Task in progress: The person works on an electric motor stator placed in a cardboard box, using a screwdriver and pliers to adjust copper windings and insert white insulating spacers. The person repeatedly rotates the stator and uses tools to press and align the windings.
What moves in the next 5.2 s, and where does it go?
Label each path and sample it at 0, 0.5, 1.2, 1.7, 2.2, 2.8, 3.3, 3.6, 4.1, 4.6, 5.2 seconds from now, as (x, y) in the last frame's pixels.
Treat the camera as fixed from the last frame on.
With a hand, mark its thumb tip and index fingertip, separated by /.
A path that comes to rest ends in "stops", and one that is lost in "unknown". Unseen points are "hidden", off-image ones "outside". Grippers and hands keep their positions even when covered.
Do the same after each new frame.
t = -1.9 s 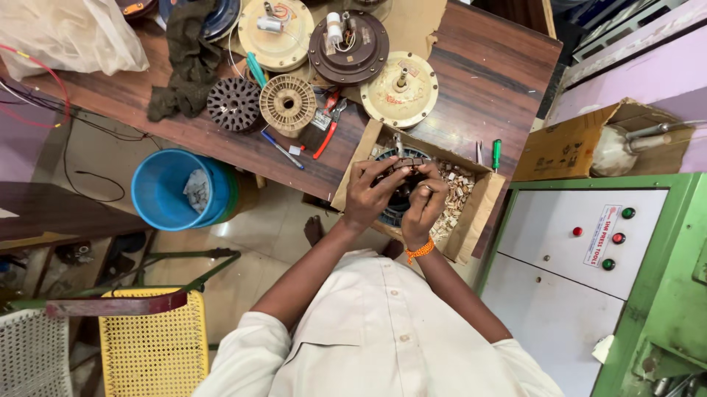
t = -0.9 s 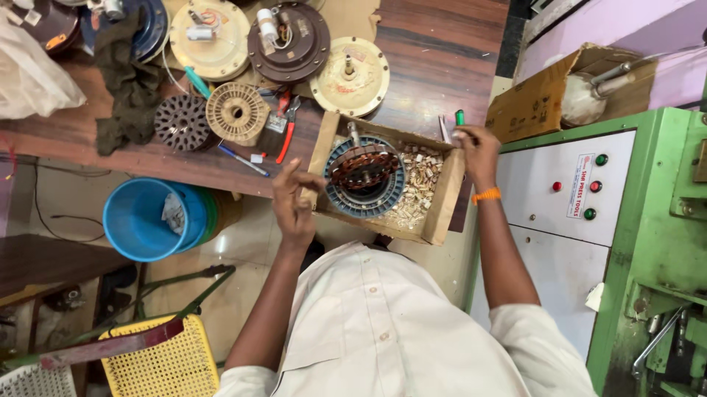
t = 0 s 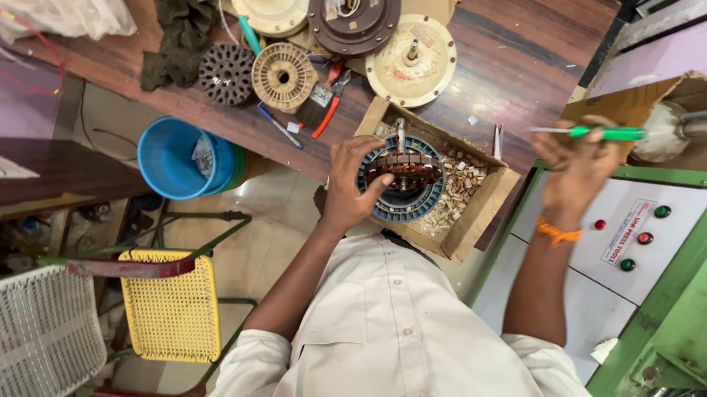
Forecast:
green-handled screwdriver: (602, 133) (493, 159) (470, 173) (478, 167) (507, 116) (507, 113) stops
small white insulating spacer: (472, 121) (472, 121) (472, 121) (472, 121) (472, 121) (497, 93) (475, 116) (459, 132) (426, 164) (423, 159) (418, 157)
left hand: (392, 177)/(379, 144) (408, 173)/(402, 134) (413, 172)/(418, 144) (410, 178)/(413, 138) (385, 156)/(383, 142) (349, 185)/(352, 177) (365, 189)/(368, 179) (359, 181)/(363, 171) (367, 168)/(372, 156) (389, 170)/(393, 149) (395, 170)/(409, 162)
right hand: (597, 132)/(587, 124) (483, 163)/(477, 151) (440, 165)/(444, 158) (453, 164)/(452, 159) (507, 125)/(512, 118) (486, 92)/(483, 91) (505, 151)/(509, 136) (504, 172)/(504, 173) (436, 169)/(437, 166) (432, 161)/(432, 158) (428, 156)/(426, 154)

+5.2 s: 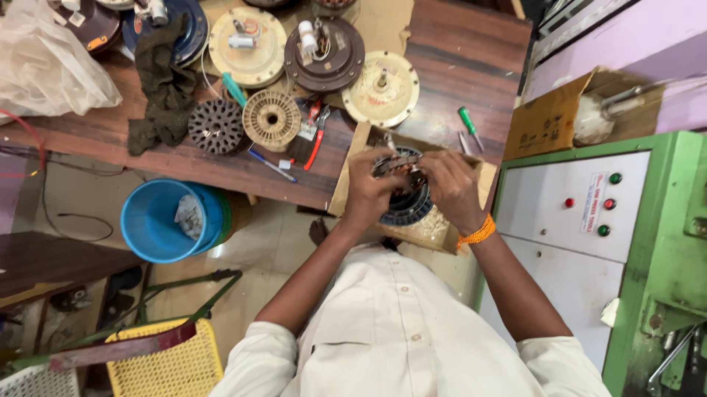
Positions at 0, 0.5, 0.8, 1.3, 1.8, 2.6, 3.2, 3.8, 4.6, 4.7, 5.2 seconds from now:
copper-wound motor stator with shaft: (399, 170) (399, 174) (401, 178) (400, 173) (402, 173) (404, 170) (409, 184) (411, 206) (405, 191) (403, 191) (405, 199)
small white insulating spacer: (415, 165) (412, 165) (411, 167) (407, 166) (410, 166) (406, 165) (414, 186) (415, 213) (414, 193) (413, 195) (411, 203)
left hand: (395, 184)/(407, 172) (403, 169)/(403, 146) (406, 174)/(406, 161) (403, 186)/(402, 146) (404, 176)/(405, 158) (408, 174)/(408, 159) (408, 192)/(410, 171) (409, 219)/(413, 194) (410, 203)/(405, 175) (411, 203)/(403, 179) (412, 206)/(401, 188)
right hand: (423, 163)/(423, 160) (421, 169)/(420, 157) (419, 173)/(420, 164) (417, 174)/(417, 164) (420, 173)/(420, 163) (421, 174)/(414, 167) (422, 183)/(423, 159) (420, 211)/(416, 185) (417, 199)/(415, 172) (416, 201)/(414, 173) (413, 208)/(411, 183)

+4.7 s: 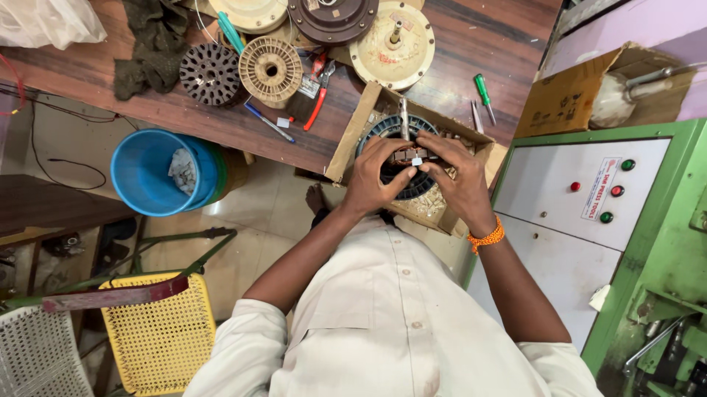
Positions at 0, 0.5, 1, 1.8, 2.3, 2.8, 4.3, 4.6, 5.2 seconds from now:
copper-wound motor stator with shaft: (407, 157) (407, 165) (411, 172) (414, 158) (412, 169) (410, 169) (411, 160) (413, 156) (406, 146)
small white insulating spacer: (416, 161) (414, 170) (416, 178) (410, 165) hidden hidden (413, 161) (414, 155) (404, 145)
left hand: (413, 170)/(407, 143) (414, 173)/(405, 153) (419, 179)/(416, 158) (413, 170)/(419, 147) (417, 176)/(419, 160) (419, 175)/(416, 160) (414, 167)/(405, 150) (409, 167)/(405, 144) (409, 154)/(398, 134)
right hand: (419, 168)/(420, 138) (415, 175)/(416, 148) (424, 178)/(421, 148) (420, 167)/(424, 136) (417, 181)/(421, 149) (422, 176)/(421, 151) (419, 161)/(420, 137) (441, 153)/(450, 120) (434, 145)/(435, 126)

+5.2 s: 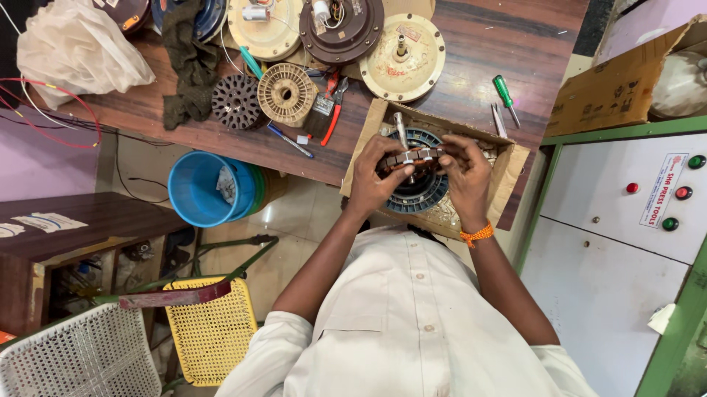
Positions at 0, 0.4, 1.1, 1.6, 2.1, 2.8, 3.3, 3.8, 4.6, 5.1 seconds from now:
copper-wound motor stator with shaft: (412, 160) (408, 147) (423, 169) (422, 167) (424, 166) (426, 166) (424, 166) (421, 167) (423, 167) (413, 145)
shallow cardboard box of scraps: (433, 169) (436, 161) (433, 150) stops
small white insulating spacer: (410, 159) (406, 145) hidden hidden hidden hidden hidden hidden hidden hidden
left hand: (413, 168)/(402, 150) (412, 154)/(399, 135) (417, 195)/(415, 182) (419, 196)/(421, 189) (418, 182)/(410, 158) (420, 199)/(429, 183) (418, 197)/(424, 172) (422, 201)/(425, 189) (418, 195)/(411, 174) (417, 154)/(424, 124)
right hand: (440, 157)/(445, 137) (436, 138)/(446, 118) (433, 199)/(431, 198) (438, 195)/(430, 191) (438, 192)/(433, 191) (444, 197)/(437, 191) (438, 193)/(434, 190) (438, 204)/(433, 200) (442, 205)/(435, 203) (518, 232)/(520, 231)

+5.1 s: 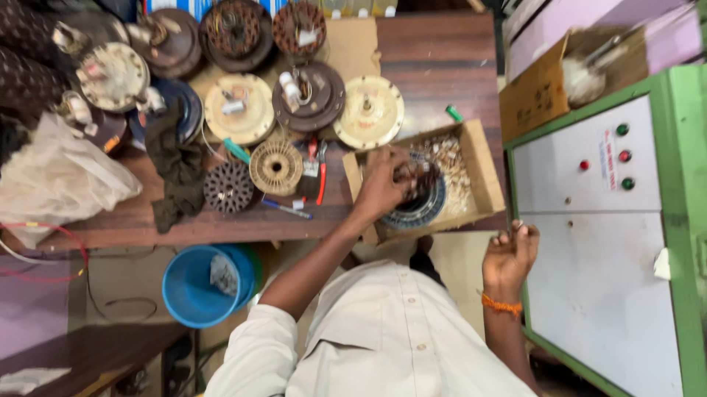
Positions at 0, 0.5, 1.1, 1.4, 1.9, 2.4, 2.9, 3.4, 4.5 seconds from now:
copper-wound motor stator with shaft: (411, 180) (421, 182) stops
left hand: (416, 187)/(414, 160) (432, 196)/(442, 203) (478, 208)/(469, 180) (460, 199)/(459, 192) (451, 208)/(454, 200) (446, 224)/(444, 217) (452, 218)/(450, 216) (448, 217)/(446, 213) (449, 197)/(447, 185)
right hand: (523, 229)/(525, 227) (518, 210)/(520, 198) (472, 186)/(475, 181) (455, 196)/(459, 193) (460, 207)/(462, 197) (451, 220)/(449, 214) (462, 223)/(463, 218) (458, 218)/(461, 212) (456, 185)/(453, 182)

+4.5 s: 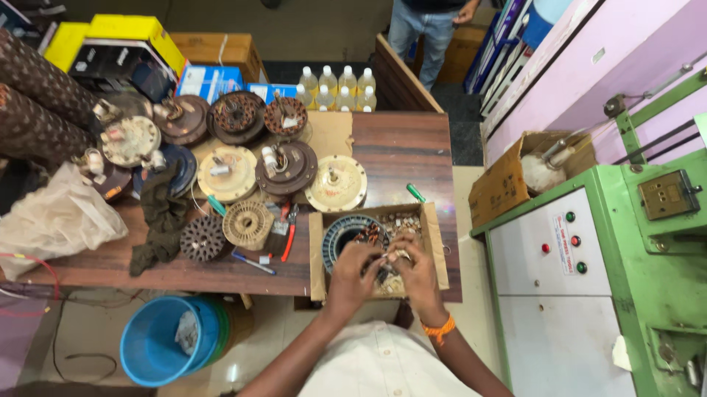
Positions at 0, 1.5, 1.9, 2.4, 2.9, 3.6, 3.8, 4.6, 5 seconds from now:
left hand: (380, 263)/(378, 251) (368, 269)/(369, 266) (371, 268)/(373, 267) (362, 272)/(365, 270) (356, 270)/(355, 264) (365, 271)/(363, 262) (360, 267)/(360, 257) (365, 270)/(361, 268) (362, 291)/(361, 251)
right hand: (387, 252)/(386, 250) (376, 271)/(376, 267) (379, 274)/(378, 269) (370, 274)/(372, 269) (363, 269)/(363, 261) (374, 267)/(377, 259) (368, 268)/(371, 258) (371, 268)/(365, 267) (453, 267)/(440, 256)

